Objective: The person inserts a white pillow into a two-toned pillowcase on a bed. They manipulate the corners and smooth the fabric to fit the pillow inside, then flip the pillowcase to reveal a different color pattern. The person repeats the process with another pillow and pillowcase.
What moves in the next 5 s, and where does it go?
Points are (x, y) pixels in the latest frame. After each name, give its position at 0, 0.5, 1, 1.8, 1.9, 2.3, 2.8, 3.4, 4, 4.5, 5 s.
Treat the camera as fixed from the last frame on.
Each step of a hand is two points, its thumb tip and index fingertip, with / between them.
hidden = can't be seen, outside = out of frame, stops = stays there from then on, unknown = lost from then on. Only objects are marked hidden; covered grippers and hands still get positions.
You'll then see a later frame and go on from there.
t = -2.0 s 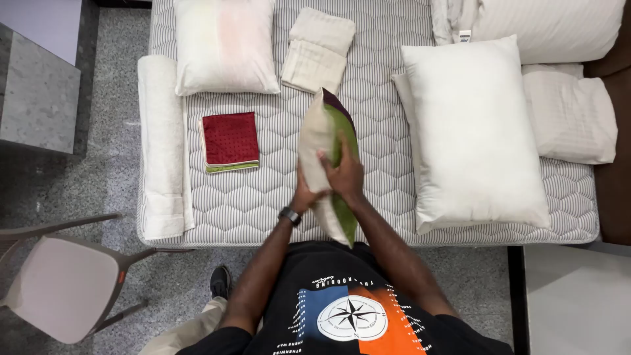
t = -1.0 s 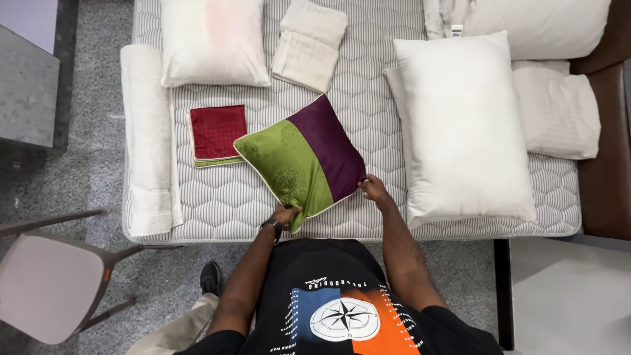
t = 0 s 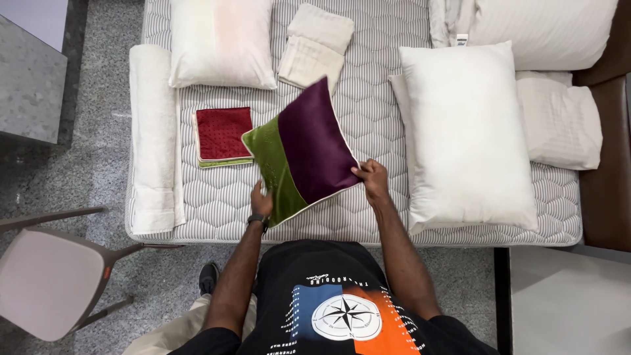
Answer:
purple and green cushion: (301, 153) (306, 149) (312, 152) (301, 165) (302, 165) (313, 144) (320, 178) (325, 177) (324, 175) (329, 154) (325, 154)
left hand: (272, 188)/(260, 178) (287, 149)/(274, 139) (291, 153)/(291, 140) (331, 178)/(310, 133) (320, 163)/(306, 136) (294, 142)/(290, 136) (297, 174)/(273, 156) (312, 221)/(317, 173) (321, 218)/(317, 178) (321, 157)/(302, 137) (326, 152)/(315, 132)
right hand: (354, 167)/(371, 172) (327, 149)/(331, 139) (332, 160)/(336, 143) (302, 198)/(306, 197) (303, 201)/(302, 195) (346, 169)/(355, 154) (351, 171)/(370, 164) (333, 216)/(343, 171) (360, 173)/(377, 164) (328, 160)/(340, 157) (308, 190)/(321, 185)

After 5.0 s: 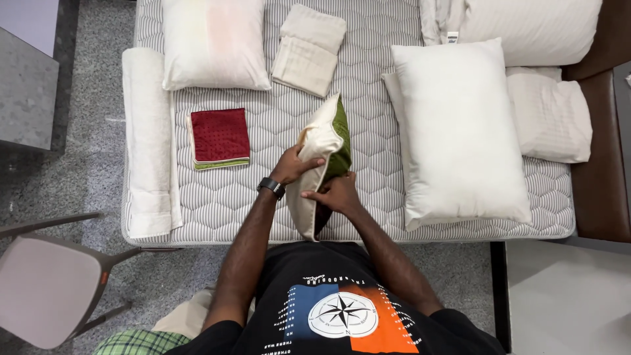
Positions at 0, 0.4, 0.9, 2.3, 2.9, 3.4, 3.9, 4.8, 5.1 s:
purple and green cushion: (319, 163) (313, 166) (299, 158) (297, 144) (301, 160) (299, 162) (346, 157) (310, 182) (313, 184)
left hand: (321, 161)/(310, 141) (315, 179)/(323, 158) (282, 142)/(299, 129) (297, 163)/(297, 158) (298, 154)/(328, 150) (292, 161)/(296, 165) (283, 173)/(286, 151) (317, 219)/(312, 169) (319, 216)/(307, 166)
right hand: (304, 200)/(317, 193) (325, 187)/(343, 160) (312, 189)/(329, 133) (320, 185)/(339, 140) (325, 194)/(351, 150) (319, 182)/(331, 169) (326, 178)/(334, 174) (312, 226)/(318, 178) (334, 224)/(346, 177)

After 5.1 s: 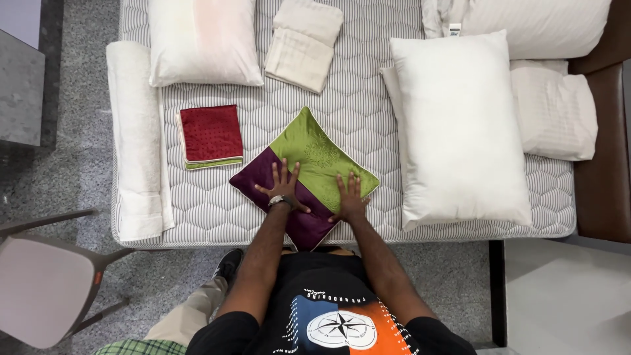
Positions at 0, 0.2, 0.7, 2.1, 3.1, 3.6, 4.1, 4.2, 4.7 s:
purple and green cushion: (305, 180) (302, 177) (297, 178) (306, 191) (324, 168) (332, 120) (341, 110) stops
left hand: (310, 213)/(298, 163) (306, 202)/(274, 163) (279, 185)/(254, 193) (275, 210)/(266, 202) (292, 195)/(284, 178) (316, 182)/(307, 163) (290, 198)/(282, 187) (279, 206)/(271, 196) (254, 188)/(248, 181)
right hand: (326, 221)/(339, 173) (338, 213)/(357, 177) (341, 190)/(349, 194) (332, 211)/(338, 200) (356, 188)/(363, 179) (349, 177)/(367, 152) (343, 199)/(347, 175) (344, 199)/(347, 177) (335, 194)/(337, 177)

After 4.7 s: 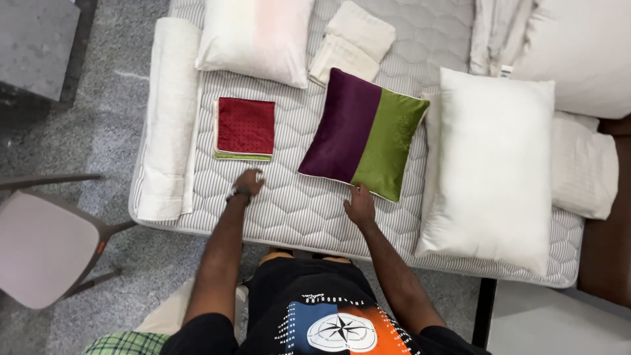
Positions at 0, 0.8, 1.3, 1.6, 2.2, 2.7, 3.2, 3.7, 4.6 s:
purple and green cushion: (366, 135) (366, 135) (366, 135) (366, 135) (366, 135) (366, 135) (374, 118) (362, 115) (259, 17)
small white square pillow: (256, 35) (256, 35) outside (293, 99) (322, 191) (357, 211) (356, 212) (356, 212) (350, 195)
left hand: (265, 179)/(260, 171) (259, 149)/(241, 129) (269, 127)/(261, 123) (268, 130)/(254, 122) (274, 189)/(275, 164) (318, 185)/(313, 175) (315, 153)/(303, 147) (314, 149)/(309, 136) (316, 229)/(302, 201)
right hand: (346, 201)/(351, 184) (315, 95)/(319, 88) (303, 66)/(299, 65) (297, 172)/(291, 171) (381, 196)/(368, 195) (410, 202)/(403, 200) (404, 154)/(417, 155) (387, 141)/(393, 127) (380, 226)/(402, 224)

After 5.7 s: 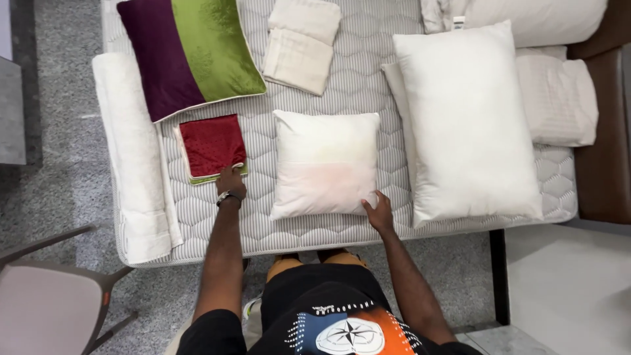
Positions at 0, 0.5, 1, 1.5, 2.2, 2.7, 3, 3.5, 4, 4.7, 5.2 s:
red and green pillowcase: (212, 147) (234, 172) (299, 202) (340, 205) (332, 162) (325, 156) (319, 158) (325, 159) (317, 156) (304, 137) (306, 151)
left hand: (238, 177)/(236, 166) (256, 150)/(253, 144) (299, 174)/(302, 158) (300, 196)/(320, 173) (289, 187)/(277, 177) (301, 183)/(288, 175) (298, 183)/(281, 160) (304, 201)/(305, 175) (277, 161)/(285, 148) (293, 121)/(286, 95) (321, 170)/(319, 151)
right hand: (362, 200)/(377, 190) (323, 192)/(329, 174) (336, 195)/(332, 191) (389, 184)/(378, 173) (350, 186)/(353, 176) (354, 171)/(350, 150) (357, 163)/(354, 140) (355, 175)/(365, 160) (349, 182)/(352, 182) (357, 141)/(371, 131) (341, 210)/(342, 207)

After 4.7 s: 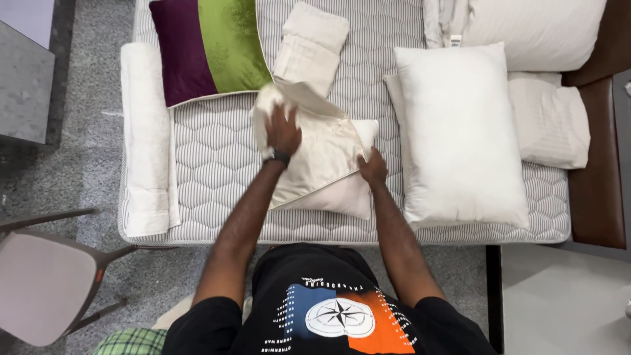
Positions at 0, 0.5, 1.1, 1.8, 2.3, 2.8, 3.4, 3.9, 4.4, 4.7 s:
small white square pillow: (328, 170) (328, 170) (328, 170) (328, 170) (328, 170) (328, 170) (335, 155) (409, 122) (310, 177) (325, 170)
red and green pillowcase: (308, 145) (309, 160) (306, 150) (308, 153) (316, 151) (313, 154) (307, 153) (308, 160) (305, 124) (305, 124)
left hand: (299, 129)/(294, 105) (321, 179)/(321, 161) (335, 168)/(330, 172) (308, 165)/(303, 162) (259, 160)/(260, 160) (263, 170)/(254, 164) (313, 184)/(297, 156) (317, 201)/(316, 184) (256, 185)/(272, 178) (294, 177)/(293, 169)
right hand: (358, 156)/(372, 147) (338, 222)/(339, 220) (343, 168)/(341, 174) (348, 170)/(349, 176) (323, 163)/(328, 153) (346, 176)/(351, 176) (357, 172)/(363, 174) (390, 175)/(407, 173) (331, 217)/(336, 204) (334, 191)/(344, 172)

